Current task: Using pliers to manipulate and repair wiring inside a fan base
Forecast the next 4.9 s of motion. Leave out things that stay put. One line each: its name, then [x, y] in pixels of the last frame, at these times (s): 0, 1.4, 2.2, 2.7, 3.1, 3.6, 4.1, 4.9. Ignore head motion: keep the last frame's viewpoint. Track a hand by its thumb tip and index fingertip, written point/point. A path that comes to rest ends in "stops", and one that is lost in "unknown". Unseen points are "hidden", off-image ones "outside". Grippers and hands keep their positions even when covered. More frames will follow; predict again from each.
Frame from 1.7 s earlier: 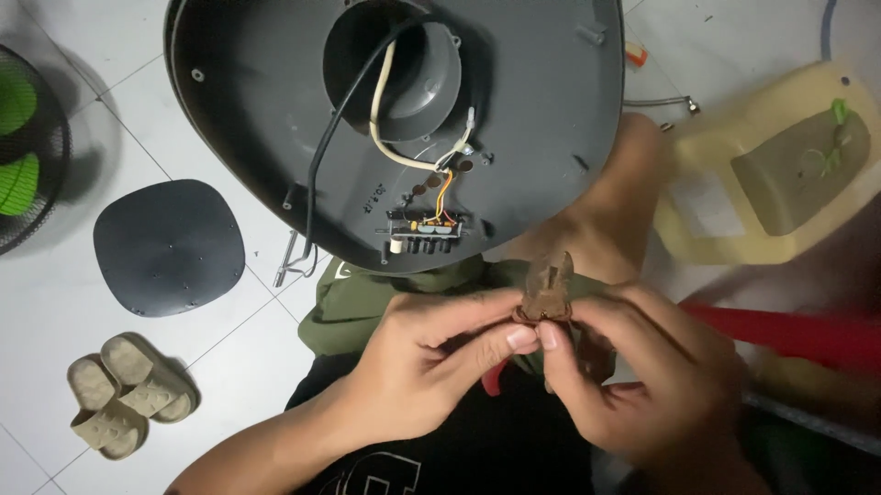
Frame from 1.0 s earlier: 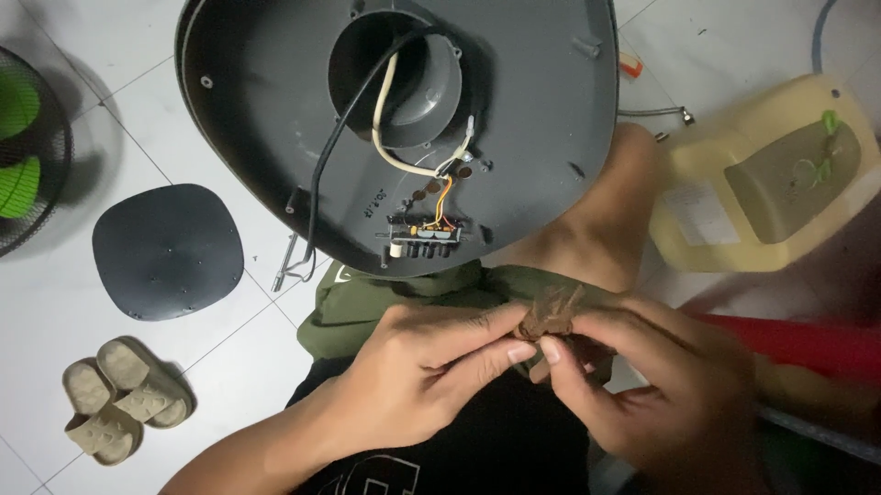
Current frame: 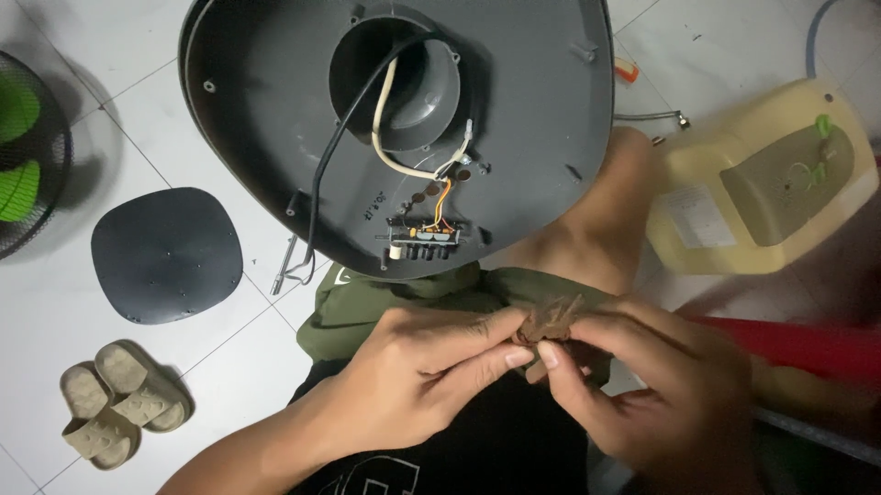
red-handled pliers: [546, 330] [511, 314] [529, 307] [506, 305] [545, 333] [559, 351] [511, 307] [515, 303]
left hand: [516, 358]/[539, 323] [486, 332]/[513, 292] [521, 324]/[536, 297] [474, 308]/[503, 294] [509, 315]/[524, 295] [555, 317]/[579, 297] [394, 265]/[370, 204] [391, 247]/[377, 217]
right hand: [545, 350]/[558, 334] [563, 332]/[517, 287] [556, 309]/[469, 304] [535, 307]/[477, 353] [568, 326]/[514, 369] [596, 350]/[526, 389] [505, 337]/[478, 355] [509, 324]/[484, 341]

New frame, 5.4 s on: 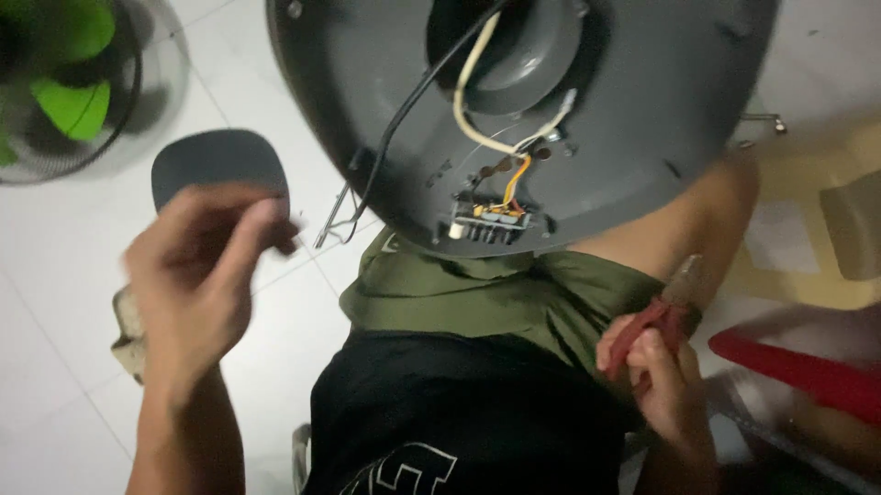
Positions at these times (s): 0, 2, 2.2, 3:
red-handled pliers: [661, 313] hidden hidden [650, 234]
gray fan base: [512, 55] [512, 55] [512, 55] [449, 92]
left hand: [280, 216]/[276, 201] [291, 265]/[299, 272] [325, 266]/[337, 289] [433, 228]/[418, 207]

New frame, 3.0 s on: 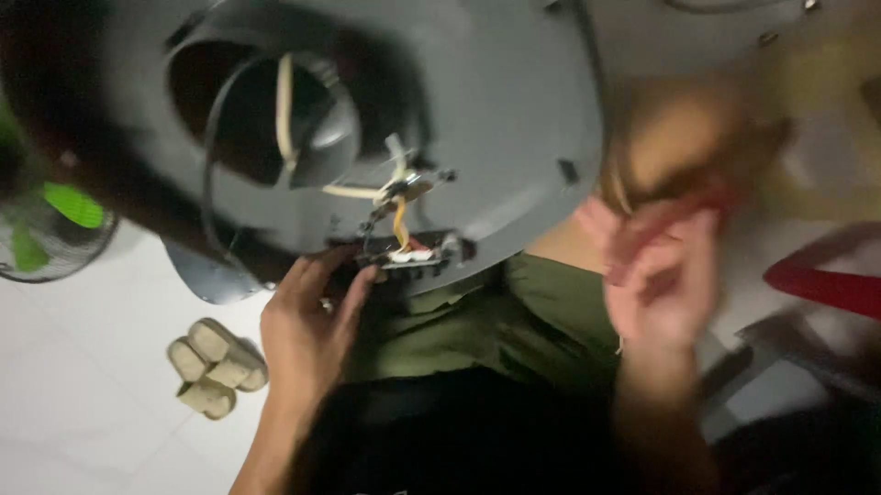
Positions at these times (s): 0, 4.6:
red-handled pliers: [668, 223] outside
gray fan base: [310, 124] [147, 358]
left hand: [371, 277]/[352, 253] [634, 466]/[639, 411]
right hand: [712, 224]/[646, 275] [872, 319]/outside

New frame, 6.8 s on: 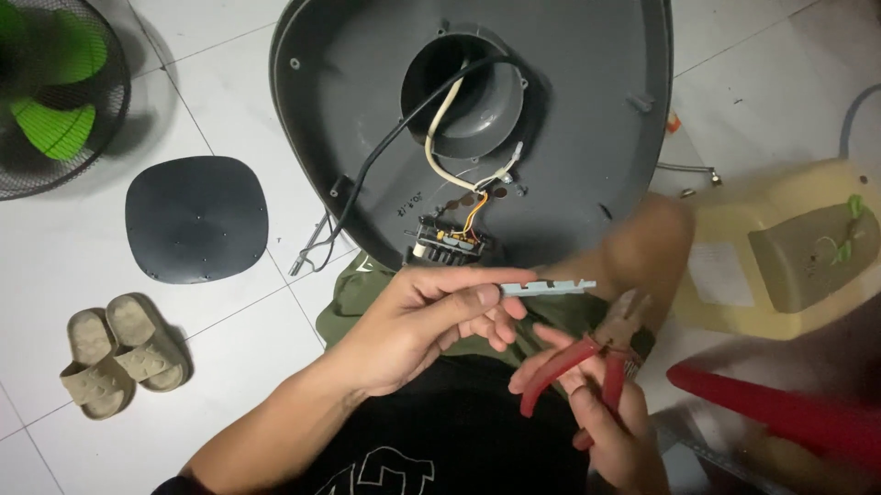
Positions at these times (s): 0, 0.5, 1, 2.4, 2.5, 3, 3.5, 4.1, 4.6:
red-handled pliers: [595, 355] [593, 349] [686, 287] [690, 382] [685, 395] [696, 371] [745, 353] [640, 341] [561, 341]
notched metal strip: [540, 289] [537, 286] [572, 308] [538, 319] [542, 305] [571, 307] [587, 312] [572, 269] [590, 290]
left hand: [487, 296]/[527, 279] [485, 300]/[524, 276] [514, 348]/[561, 314] [523, 349]/[538, 314] [524, 339]/[540, 311] [545, 331]/[558, 326] [541, 315]/[549, 323] [524, 280]/[533, 288] [539, 296]/[542, 299]
right hand: [575, 390]/[532, 372] [576, 380]/[540, 347] [604, 317]/[614, 287] [568, 361]/[614, 353] [562, 352]/[608, 353] [596, 355]/[624, 341] [634, 317]/[667, 309] [608, 349]/[582, 338] [537, 366]/[530, 346]

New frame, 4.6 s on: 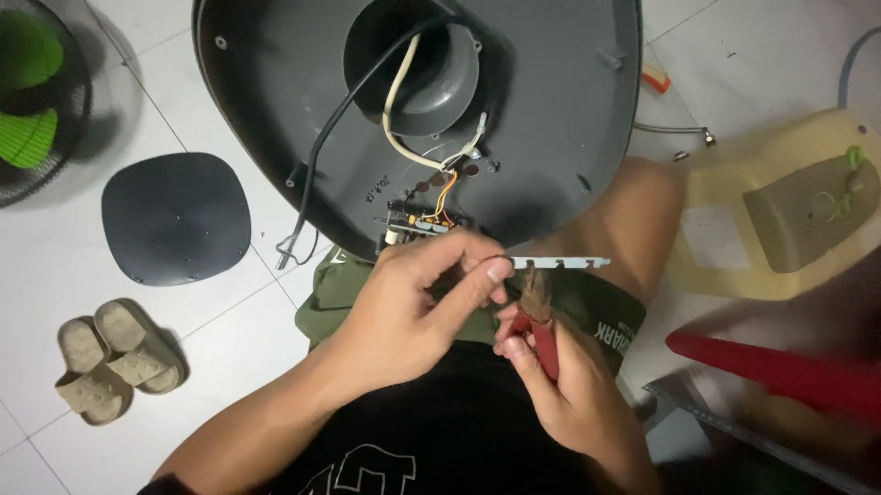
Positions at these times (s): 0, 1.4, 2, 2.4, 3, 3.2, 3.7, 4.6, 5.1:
right hand: [512, 347]/[505, 326] [511, 348]/[505, 327] [508, 349]/[505, 341] [510, 351]/[504, 340] [510, 364]/[493, 353] [512, 367]/[498, 368] [513, 364]/[502, 360] stops

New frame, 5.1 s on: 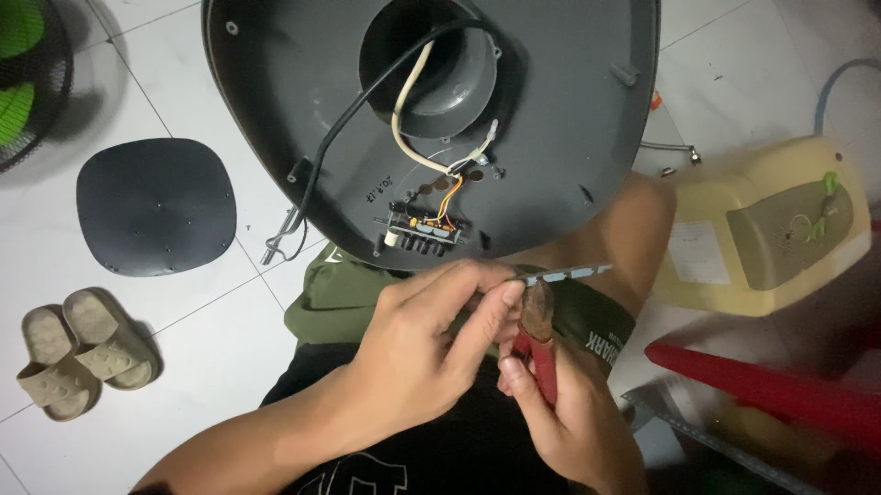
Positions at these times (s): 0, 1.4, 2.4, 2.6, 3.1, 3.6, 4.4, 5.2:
red-handled pliers: [537, 337] [523, 324] [534, 338] [534, 338] [533, 340] [526, 331] [520, 326] [528, 335]
notched metal strip: [562, 275] [548, 260] [569, 282] [568, 282] [565, 280] [555, 274] [548, 264] [561, 279]
left hand: [514, 294]/[519, 296] [503, 284]/[505, 284] [511, 294]/[518, 296] [512, 296]/[520, 297] [512, 295]/[517, 297] [509, 289]/[511, 289] [503, 279]/[506, 285] [502, 288]/[514, 295]
right hand: [509, 367]/[504, 368] [499, 350]/[493, 343] [506, 369]/[497, 346] [505, 369]/[497, 348] [509, 365]/[499, 356] [505, 355]/[498, 341] [499, 352]/[491, 340] [498, 365]/[488, 346]

